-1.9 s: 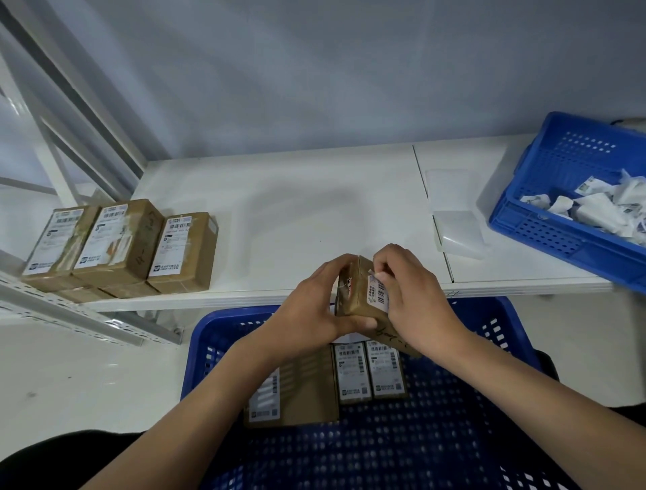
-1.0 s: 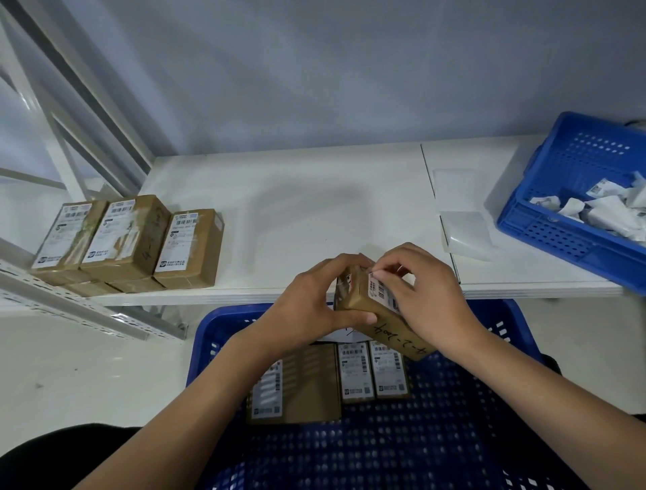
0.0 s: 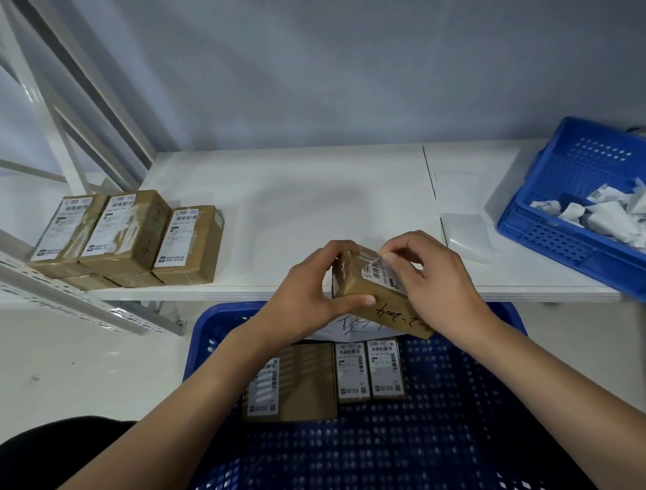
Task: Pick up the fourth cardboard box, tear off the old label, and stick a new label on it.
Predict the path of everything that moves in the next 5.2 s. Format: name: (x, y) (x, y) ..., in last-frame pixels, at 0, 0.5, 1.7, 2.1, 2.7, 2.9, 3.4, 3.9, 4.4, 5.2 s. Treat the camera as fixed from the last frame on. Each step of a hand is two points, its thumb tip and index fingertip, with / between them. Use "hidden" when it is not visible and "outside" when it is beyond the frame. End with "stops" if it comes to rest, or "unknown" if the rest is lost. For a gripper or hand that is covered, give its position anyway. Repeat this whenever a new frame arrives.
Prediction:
small brown cardboard box: (380, 292) (377, 291) (366, 291) (367, 298) (367, 309) (371, 310) (370, 312) (362, 316) (357, 294) (366, 266)
white printed shipping label: (384, 278) (386, 286) (372, 293) (376, 301) (366, 310) (369, 311) (365, 313) (359, 317) (361, 299) (388, 277)
left hand: (374, 297)/(361, 252) (362, 303)/(359, 251) (365, 284)/(343, 256) (373, 294)/(351, 260) (363, 286)/(348, 267) (365, 287)/(352, 270) (363, 289)/(351, 271) (359, 290)/(348, 282) (360, 282)/(332, 253) (359, 304)/(345, 227)
right hand: (387, 253)/(379, 254) (368, 322)/(371, 235) (376, 258)/(390, 241) (392, 266)/(391, 263) (385, 274)/(385, 273) (386, 276)/(389, 276) (387, 285)/(392, 290) (384, 291)/(388, 296) (377, 268)/(370, 241) (387, 272)/(378, 273)

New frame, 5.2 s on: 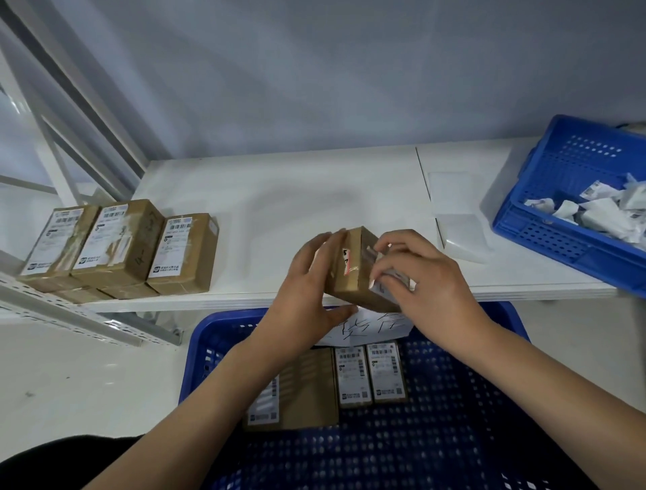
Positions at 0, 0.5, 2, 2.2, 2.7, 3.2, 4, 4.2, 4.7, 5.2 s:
small brown cardboard box: (363, 271) (378, 301) (357, 290) (360, 300) (362, 304) (362, 301) (359, 290) (355, 287) (355, 288) (369, 276)
white printed shipping label: (386, 281) (380, 289) (373, 291) (378, 304) (381, 301) (377, 291) (377, 284) (374, 282) (378, 288) (384, 275)
left hand: (357, 310)/(340, 232) (367, 326)/(366, 256) (350, 321)/(347, 256) (347, 330)/(353, 261) (344, 325)/(357, 263) (339, 324)/(343, 262) (339, 317)/(342, 254) (337, 314)/(341, 253) (332, 316)/(341, 255) (334, 271)/(323, 229)
right hand: (384, 276)/(375, 277) (377, 277)/(368, 276) (381, 295)/(360, 283) (372, 299)/(362, 294) (372, 289)/(366, 290) (377, 278)/(366, 281) (383, 274)/(373, 276) (380, 275)/(368, 273) (371, 274)/(363, 228) (363, 304)/(380, 247)

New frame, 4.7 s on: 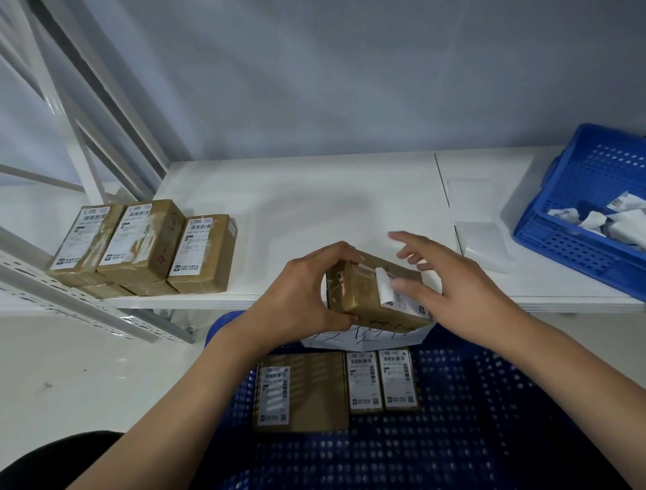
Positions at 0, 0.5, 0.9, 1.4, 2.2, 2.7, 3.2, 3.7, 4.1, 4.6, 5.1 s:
small brown cardboard box: (376, 293) (389, 282) (380, 290) (376, 311) (378, 323) (377, 322) (377, 317) (372, 309) (367, 303) (364, 302) (353, 276)
white printed shipping label: (399, 294) (404, 281) (389, 300) (382, 327) (381, 336) (379, 334) (377, 329) (374, 324) (374, 317) (368, 319) (361, 293)
left hand: (352, 321)/(362, 260) (354, 276)/(343, 234) (354, 266)/(335, 258) (366, 273)/(339, 261) (361, 272)/(342, 273) (358, 270)/(341, 272) (353, 264)/(341, 272) (345, 261)/(337, 274) (339, 258)/(336, 276) (336, 257)/(329, 270) (320, 242)/(307, 245)
right hand: (393, 280)/(385, 234) (383, 310)/(400, 253) (373, 303)/(394, 254) (386, 296)/(376, 286) (380, 295)/(375, 298) (382, 294)/(376, 296) (384, 294)/(377, 293) (382, 292)/(378, 294) (381, 292)/(378, 296) (381, 298)/(376, 299) (384, 298)/(368, 273)

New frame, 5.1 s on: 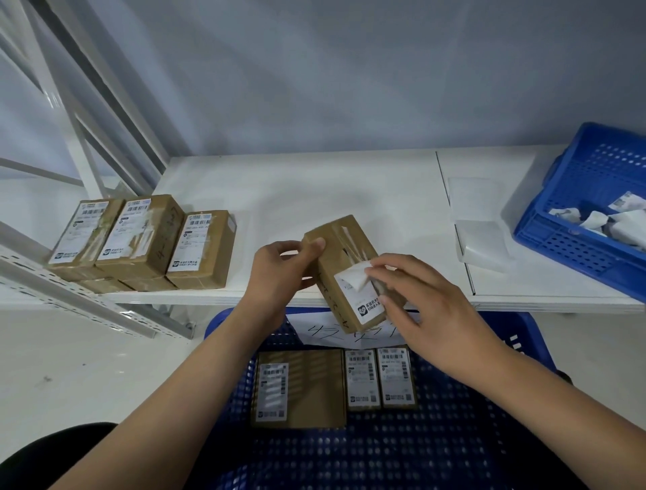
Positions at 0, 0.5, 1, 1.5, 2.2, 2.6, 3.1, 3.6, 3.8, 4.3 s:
small brown cardboard box: (352, 274) (371, 272) (374, 264) (366, 284) (369, 293) (365, 292) (357, 287) (339, 279) (343, 279) (343, 286)
white printed shipping label: (359, 291) (379, 297) (371, 286) (367, 306) (371, 315) (365, 312) (360, 306) (352, 294) (355, 292) (353, 300)
left hand: (319, 239)/(306, 242) (338, 243)/(333, 241) (342, 247)/(345, 256) (350, 263)/(336, 260) (357, 268)/(342, 268) (350, 266)/(339, 271) (343, 261)/(329, 267) (323, 252)/(313, 262) (327, 252)/(319, 264) (330, 257)/(325, 272)
right hand: (383, 296)/(367, 270) (394, 267)/(396, 248) (403, 263)/(394, 250) (388, 284)/(375, 264) (383, 295)/(373, 284) (378, 295)/(367, 288) (376, 296)/(367, 288) (376, 299)/(368, 290) (379, 300)/(370, 288) (375, 311)/(373, 306)

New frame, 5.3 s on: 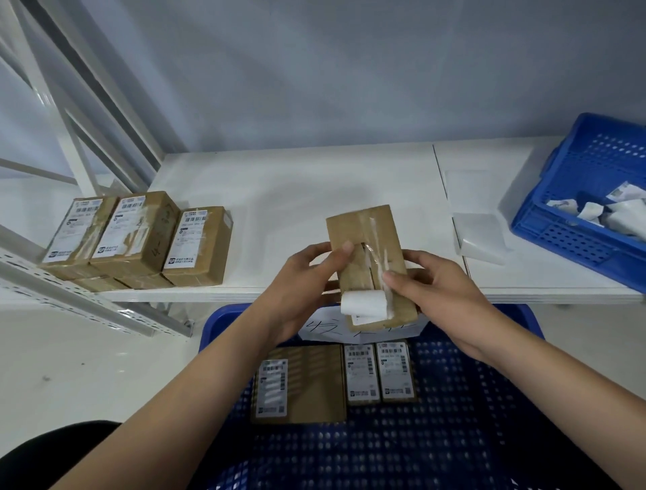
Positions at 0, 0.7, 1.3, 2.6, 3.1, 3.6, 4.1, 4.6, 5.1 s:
small brown cardboard box: (370, 268) (349, 276) (356, 273) (348, 272) (344, 268) (340, 264) (299, 240) (353, 256) (361, 254)
white printed shipping label: (365, 306) (360, 309) (367, 304) (359, 297) (355, 291) (350, 287) (359, 293) (422, 235) (418, 219)
left hand: (353, 247)/(348, 247) (360, 284)/(321, 258) (361, 278)/(329, 257) (350, 275)/(321, 261) (341, 272)/(320, 262) (337, 270)/(316, 260) (298, 247)/(274, 242) (336, 255)/(334, 248) (342, 250)/(340, 247)
right hand: (380, 272)/(385, 251) (372, 299)/(357, 281) (377, 299)/(364, 285) (375, 297)/(365, 292) (377, 302)/(366, 291) (380, 305)/(368, 288) (391, 283)/(381, 281) (437, 236)/(428, 238) (406, 248)/(422, 223)

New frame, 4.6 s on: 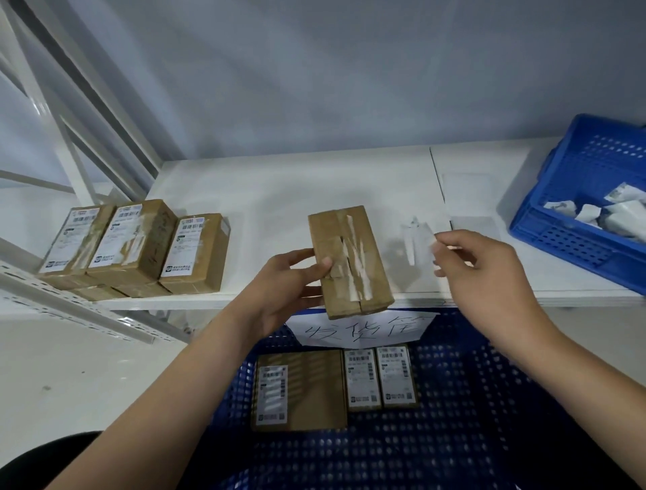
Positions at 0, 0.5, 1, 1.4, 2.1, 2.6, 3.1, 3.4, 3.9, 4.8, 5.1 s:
small brown cardboard box: (349, 262) (357, 260) (371, 261) (369, 260) (392, 245) (388, 256) (443, 257) (526, 228) (561, 227) (478, 213) (407, 218)
white printed shipping label: (417, 240) (413, 224) (416, 210) (421, 207) (448, 197) (458, 227) (546, 232) outside outside hidden hidden
left hand: (332, 261)/(330, 254) (337, 256)/(336, 252) (370, 294)/(353, 249) (359, 305)/(351, 246) (378, 284)/(364, 259) (367, 286)/(353, 259) (424, 276)/(414, 248) (502, 249)/(493, 220) (529, 247)/(525, 223) (451, 245)/(432, 235) (376, 251)/(368, 247)
right hand: (432, 242)/(424, 244) (402, 253)/(418, 228) (379, 277)/(421, 208) (380, 271)/(433, 202) (401, 256)/(455, 199) (471, 234)/(467, 232) (555, 242)/(552, 238) outside outside (542, 196)/(533, 216) (412, 236)/(438, 203)

